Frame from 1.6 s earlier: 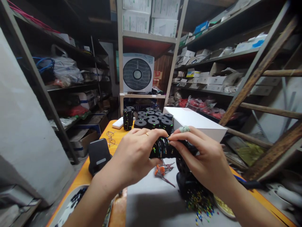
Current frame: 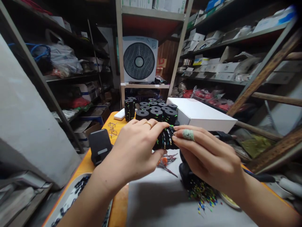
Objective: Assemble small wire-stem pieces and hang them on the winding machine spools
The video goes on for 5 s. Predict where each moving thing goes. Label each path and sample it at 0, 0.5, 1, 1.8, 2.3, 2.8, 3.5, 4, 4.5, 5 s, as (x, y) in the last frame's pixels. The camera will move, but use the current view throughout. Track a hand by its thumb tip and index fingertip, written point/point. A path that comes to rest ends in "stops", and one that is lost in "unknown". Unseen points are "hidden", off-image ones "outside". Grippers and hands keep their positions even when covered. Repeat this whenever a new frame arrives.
black foam spool wound with line: (165, 138) (172, 138) (171, 137) (164, 138) (162, 136) (162, 137) (161, 138) (168, 138) (174, 138) (177, 139)
left hand: (163, 148)/(168, 127) (163, 147)/(167, 126) (161, 147)/(163, 127) (166, 148)/(169, 130) (164, 146)/(164, 126) (165, 147)/(167, 128) (164, 145)/(167, 129) (164, 148)/(167, 126) (169, 151)/(171, 123) (171, 150)/(175, 129)
right hand: (182, 146)/(174, 142) (203, 186)/(191, 181) (204, 212)/(200, 215) (179, 139)/(175, 141) (177, 139)/(172, 140) (178, 143)/(173, 144) (178, 148)/(169, 145) (213, 198)/(211, 200) (205, 206)/(203, 216) (207, 149)/(211, 146)

